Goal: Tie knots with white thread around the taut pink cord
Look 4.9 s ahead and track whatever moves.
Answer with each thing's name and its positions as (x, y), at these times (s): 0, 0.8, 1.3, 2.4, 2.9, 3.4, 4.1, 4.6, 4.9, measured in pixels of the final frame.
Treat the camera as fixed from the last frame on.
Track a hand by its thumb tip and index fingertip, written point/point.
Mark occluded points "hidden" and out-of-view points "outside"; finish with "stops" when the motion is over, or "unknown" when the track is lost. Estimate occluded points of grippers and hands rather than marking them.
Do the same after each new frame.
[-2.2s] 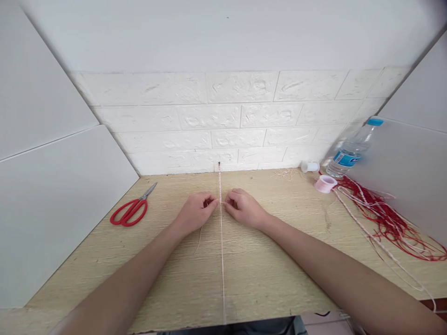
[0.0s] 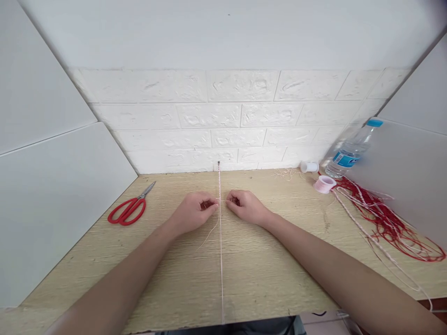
thin white thread: (219, 202) (225, 210) (223, 205) (221, 205) (221, 202) (223, 205) stops
left hand: (216, 206)/(219, 208) (230, 213)/(225, 226) (222, 207)/(209, 218) (219, 205)/(208, 216) (220, 203)/(219, 208) (220, 203)/(220, 207) (222, 204)/(220, 209) (219, 204)/(217, 209) (223, 209)/(224, 210)

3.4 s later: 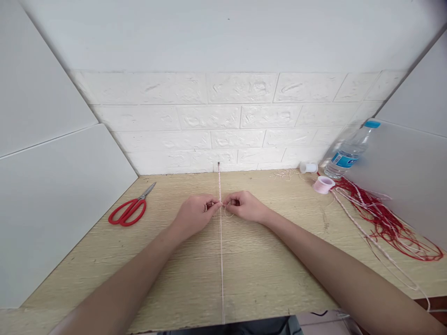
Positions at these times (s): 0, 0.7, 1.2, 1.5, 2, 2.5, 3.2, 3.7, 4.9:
left hand: (221, 204)/(220, 208) (222, 205)/(220, 210) (219, 205)/(217, 210) (223, 210)/(224, 211) (224, 209)/(223, 209) (216, 202)/(214, 205) (211, 196)/(214, 205) (219, 203)/(214, 207) (217, 206)/(206, 215)
right hand: (228, 207)/(224, 210) (224, 207)/(229, 212) (228, 209)/(226, 211) (226, 207)/(224, 209) (224, 208)/(223, 210) (227, 208)/(227, 210) (232, 206)/(235, 207) (230, 205)/(233, 207) (227, 209)/(236, 214)

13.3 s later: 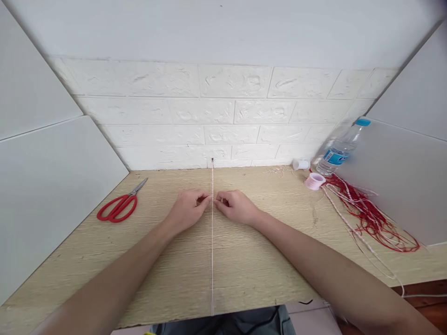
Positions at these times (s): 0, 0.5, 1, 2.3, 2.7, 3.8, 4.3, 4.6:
left hand: (211, 198)/(209, 205) (206, 199)/(197, 207) (205, 199)/(198, 206) (221, 221)/(207, 231) (210, 209)/(217, 197) (206, 214)/(204, 219) (211, 207)/(207, 214) (212, 213)/(208, 218)

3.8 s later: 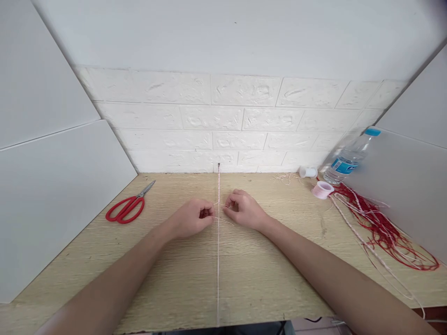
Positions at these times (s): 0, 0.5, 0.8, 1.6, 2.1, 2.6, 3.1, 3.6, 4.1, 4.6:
left hand: (213, 219)/(211, 224) (218, 212)/(213, 218) (219, 217)/(214, 222) (220, 207)/(216, 214) (222, 209)/(217, 215) (222, 209)/(219, 216) (221, 210)/(219, 218) (217, 205)/(212, 214) (222, 214)/(220, 213) (214, 205)/(211, 208)
right hand: (226, 209)/(230, 210) (229, 201)/(228, 204) (228, 203)/(229, 208) (227, 217)/(227, 210) (224, 212)/(229, 217) (224, 212)/(227, 217) (224, 212)/(225, 216) (226, 212)/(224, 215) (222, 208)/(222, 212) (225, 209)/(225, 210)

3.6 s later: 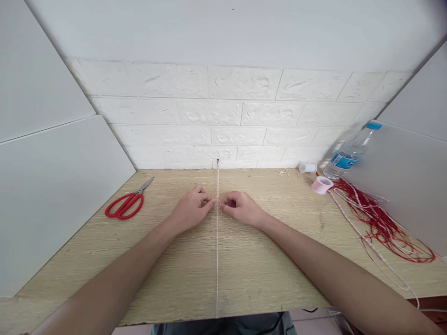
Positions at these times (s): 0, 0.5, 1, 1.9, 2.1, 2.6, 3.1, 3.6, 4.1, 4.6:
left hand: (216, 200)/(211, 210) (221, 210)/(219, 208) (212, 201)/(210, 203) (212, 194)/(210, 203) (213, 193)/(206, 205) (215, 206)/(213, 210) (218, 207)/(211, 214) (216, 207)/(217, 204) (218, 205)/(219, 207) (219, 204)/(220, 205)
right hand: (225, 208)/(223, 210) (221, 204)/(221, 207) (224, 204)/(224, 205) (229, 202)/(237, 207) (230, 201)/(234, 206) (226, 207)/(223, 206) (228, 208)/(224, 206) (217, 204)/(226, 212) stops

